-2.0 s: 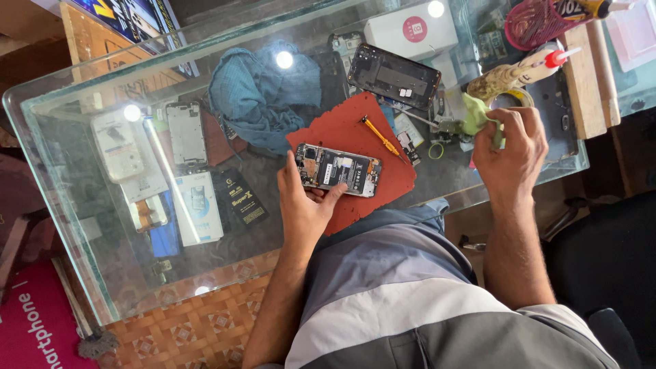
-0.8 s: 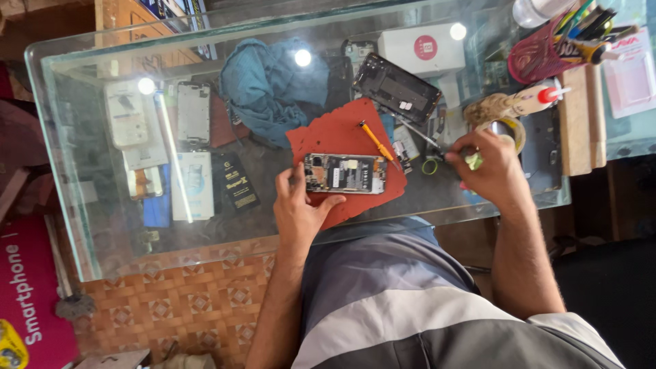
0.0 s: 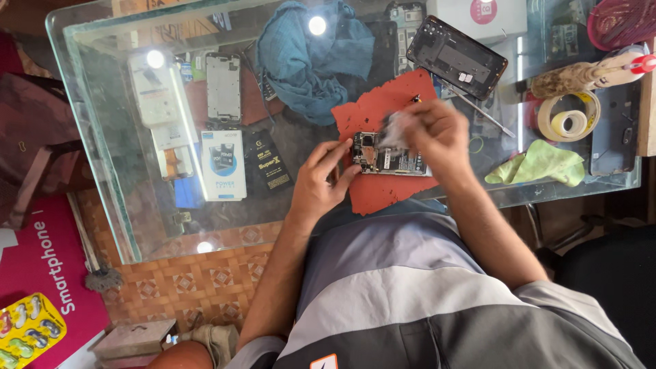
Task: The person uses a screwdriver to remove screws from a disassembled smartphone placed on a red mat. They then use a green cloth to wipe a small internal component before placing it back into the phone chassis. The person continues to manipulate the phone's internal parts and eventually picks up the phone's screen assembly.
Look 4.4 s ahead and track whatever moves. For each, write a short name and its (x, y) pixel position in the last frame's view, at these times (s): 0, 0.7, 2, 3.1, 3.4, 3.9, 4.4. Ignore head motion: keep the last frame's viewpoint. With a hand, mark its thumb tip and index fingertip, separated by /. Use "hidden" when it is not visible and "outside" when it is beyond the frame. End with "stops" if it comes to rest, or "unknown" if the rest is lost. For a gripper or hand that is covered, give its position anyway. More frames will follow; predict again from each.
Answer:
opened Vivo smartphone: (393, 156) (401, 160) (391, 160) (392, 168) (392, 169) (379, 157) (387, 167)
silver and black motherboard cover plate: (395, 130) (423, 125) (410, 108) stops
left hand: (361, 171)/(353, 140) (387, 189)/(373, 147) (381, 165)/(379, 146) (383, 173)/(379, 153) (383, 173)/(381, 153) (364, 153)/(362, 140) (387, 169)/(383, 144)
right hand: (404, 123)/(407, 117) (437, 115)/(438, 111) (402, 154)/(401, 135) (398, 163)/(408, 149) (399, 160)/(406, 145) (382, 185)/(388, 149) (393, 158)/(401, 149)

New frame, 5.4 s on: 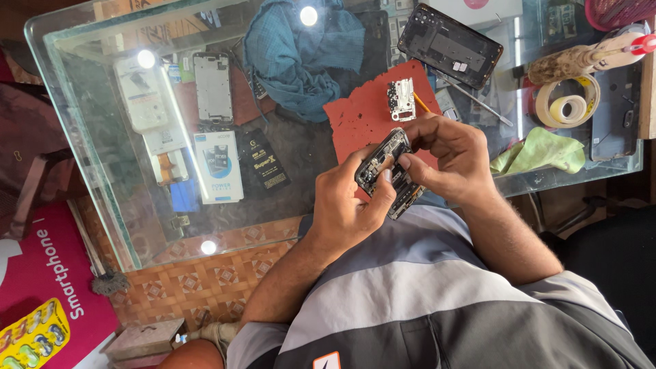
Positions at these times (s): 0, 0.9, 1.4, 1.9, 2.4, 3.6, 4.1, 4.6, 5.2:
opened Vivo smartphone: (392, 174) (394, 170) (371, 152) (361, 181) (371, 164) stops
left hand: (391, 173)/(385, 150) (381, 161)/(379, 145) (324, 160)/(338, 104) (332, 196)/(327, 146) (370, 152)/(351, 134) (372, 154)/(355, 135) (372, 153)/(355, 133) (373, 153)/(356, 133) (372, 148)/(359, 126)
right hand: (407, 160)/(405, 137) (415, 155)/(409, 116) (397, 182)/(383, 154) (382, 199)/(376, 174) (395, 169)/(393, 171) (393, 170)/(394, 174) (393, 170)/(394, 175) stops

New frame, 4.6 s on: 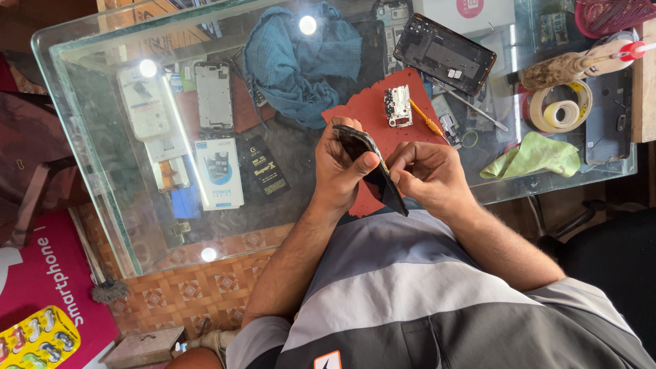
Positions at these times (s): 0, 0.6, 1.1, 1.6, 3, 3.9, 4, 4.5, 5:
opened Vivo smartphone: (372, 170) (373, 169) (376, 152) (494, 60) (552, 86) (538, 90) (541, 92) (533, 91) (495, 74)
silver and black motherboard cover plate: (398, 107) (398, 107) (398, 107) (398, 107) (398, 107) (398, 107) (398, 107) (401, 115) (405, 123)
small black phone module with white label: (449, 128) (449, 128) (449, 128) (449, 128) (449, 128) (463, 128) (465, 128) (466, 57) (456, 65)
left hand: (374, 157)/(357, 138) (373, 153)/(360, 132) (355, 126)/(354, 116) (389, 138)/(376, 114) (434, 110)/(434, 112) (458, 137)/(452, 108) (469, 142)/(458, 117) (481, 53)/(466, 49) (406, 146)/(401, 97)
right hand: (394, 174)/(397, 179) (397, 171)/(396, 174) (398, 160)/(392, 149) (502, 71)/(509, 58) (568, 92)/(583, 70) (555, 96)/(565, 75) (556, 97)/(567, 76) (550, 97)/(561, 76) (511, 80)/(518, 64)

